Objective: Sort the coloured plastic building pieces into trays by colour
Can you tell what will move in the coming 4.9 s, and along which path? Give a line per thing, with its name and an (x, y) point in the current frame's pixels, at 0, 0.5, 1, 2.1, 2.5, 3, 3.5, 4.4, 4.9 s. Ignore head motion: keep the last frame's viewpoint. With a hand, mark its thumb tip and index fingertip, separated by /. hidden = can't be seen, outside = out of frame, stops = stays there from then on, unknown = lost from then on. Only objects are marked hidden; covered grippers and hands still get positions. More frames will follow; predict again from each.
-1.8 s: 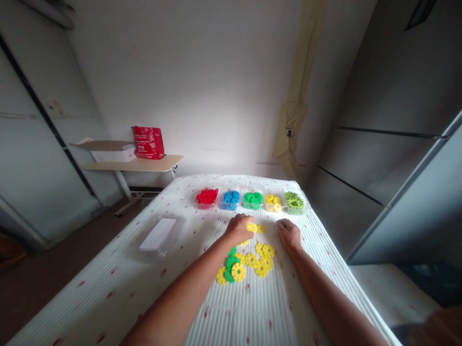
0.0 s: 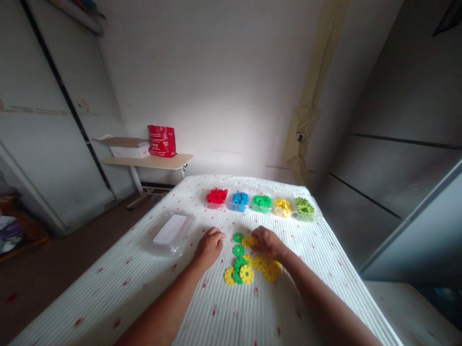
green flower disc: (238, 276) (238, 276) (238, 276) (247, 278) (238, 271) (240, 254) (243, 256) hidden hidden
yellow flower disc: (254, 239) (284, 202) hidden hidden hidden hidden hidden hidden hidden
left hand: (218, 242)/(226, 240) (218, 242)/(226, 240) (223, 247)/(229, 245) (237, 289)/(249, 281) (236, 278)/(238, 276) (239, 259)/(244, 252) (241, 258)/(247, 252) (224, 244)/(232, 243) (218, 252)/(227, 250)
right hand: (254, 250)/(252, 241) (282, 204)/(282, 196) (285, 249)/(283, 251) (279, 246)/(276, 245) (279, 246)/(275, 246) (278, 246)/(274, 247) (280, 247)/(275, 246) (284, 244)/(280, 242) (275, 252)/(274, 249)

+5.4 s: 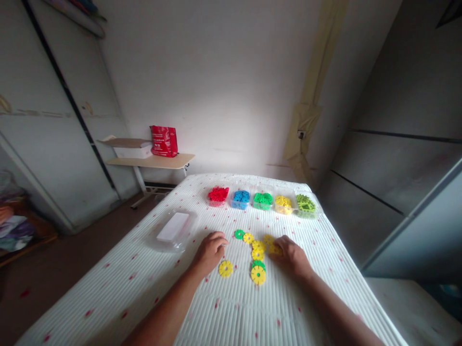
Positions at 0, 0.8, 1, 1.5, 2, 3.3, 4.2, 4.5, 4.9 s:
yellow flower disc: (275, 249) (281, 200) hidden hidden hidden hidden hidden hidden hidden
yellow flower disc: (269, 240) (269, 240) (269, 240) (267, 239) (268, 238) (285, 199) hidden hidden hidden
right hand: (275, 252)/(275, 248) (279, 200)/(280, 193) (272, 226)/(266, 222) (272, 248)/(261, 234) (268, 240)/(263, 236) (289, 198)/(284, 194) (276, 234)/(270, 237) (267, 273)/(258, 275) (261, 264)/(261, 270)

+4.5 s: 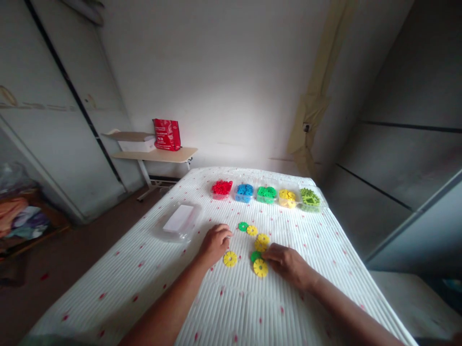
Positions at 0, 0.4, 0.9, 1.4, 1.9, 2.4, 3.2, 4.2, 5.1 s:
green flower disc: (256, 257) (256, 257) (256, 257) (256, 257) (256, 257) (256, 257) (271, 256) hidden hidden
left hand: (225, 238)/(233, 238) (224, 239)/(233, 237) (224, 239)/(233, 237) (223, 239)/(232, 237) (226, 239)/(234, 233) (241, 231)/(246, 224) (253, 262)/(254, 254) (242, 213)/(244, 212) (220, 229)/(225, 227)
right hand: (271, 263)/(262, 265) (265, 255)/(264, 260) (259, 240)/(253, 231) (256, 237)/(253, 232) (272, 222)/(268, 223) (273, 221)/(271, 227) (273, 222)/(271, 227) (270, 230)/(266, 225) (261, 241)/(262, 237)

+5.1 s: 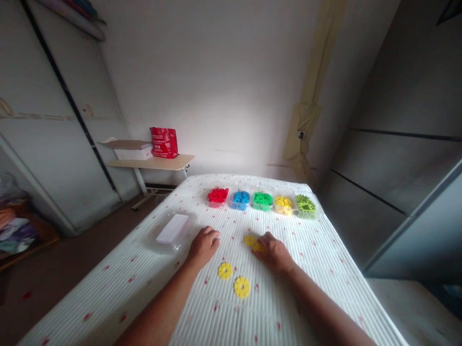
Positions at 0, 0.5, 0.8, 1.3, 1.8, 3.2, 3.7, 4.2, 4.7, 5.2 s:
yellow flower disc: (225, 271) (225, 271) (225, 271) (225, 271) (225, 271) (225, 271) (225, 271) (225, 271) (224, 275) (279, 201)
yellow flower disc: (242, 286) (242, 286) (242, 286) (242, 286) (242, 286) (242, 286) (240, 289) (283, 198) hidden hidden
yellow flower disc: (258, 246) (261, 249) (267, 235) hidden hidden hidden hidden hidden hidden hidden
yellow flower disc: (258, 250) (258, 250) (258, 250) (262, 254) (281, 202) hidden hidden hidden hidden hidden
right hand: (258, 251)/(258, 246) (264, 252)/(263, 248) (266, 240)/(263, 235) (266, 257)/(263, 250) (281, 202)/(280, 199) (250, 248)/(247, 250) (245, 304)/(243, 289) (274, 206)/(275, 199) (223, 290)/(221, 283) (277, 204)/(277, 199)

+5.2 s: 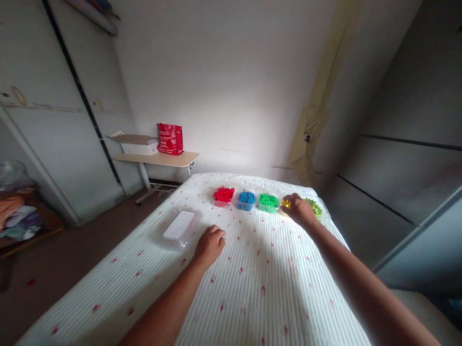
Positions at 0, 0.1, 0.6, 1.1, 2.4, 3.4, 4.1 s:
clear tray of red pieces: (224, 197) (224, 197) (224, 197) (224, 195) (228, 242) (224, 242) (224, 241)
left hand: (221, 239)/(226, 237) (221, 239)/(226, 237) (220, 226)/(225, 217) (223, 209)/(228, 205) (222, 242)/(229, 239) (207, 244)/(208, 230) (211, 246)/(215, 243)
right hand: (285, 206)/(285, 201) (286, 201)/(287, 194) (267, 235)/(266, 240) (268, 235)/(266, 239) (268, 235)/(267, 239) (245, 240)/(237, 238) (224, 239)/(219, 235)

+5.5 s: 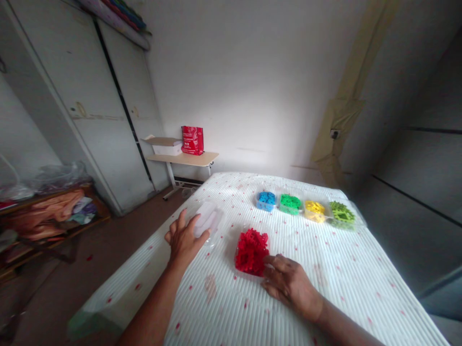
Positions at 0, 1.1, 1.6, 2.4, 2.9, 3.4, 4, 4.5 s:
clear plastic lid with label: (204, 222) (255, 251) stops
left hand: (204, 229)/(198, 217) (236, 242)/(226, 254) (245, 223)/(241, 229) (244, 225)/(241, 231) (242, 223)/(239, 233) (243, 263)/(236, 236) (242, 268)/(238, 240) (241, 266)/(237, 240)
right hand: (265, 286)/(263, 278) (272, 231)/(268, 223) (270, 226)/(270, 233) (268, 229)/(271, 235) (271, 226)/(271, 236) (273, 272)/(273, 248) (272, 273)/(271, 248) (272, 267)/(268, 256)

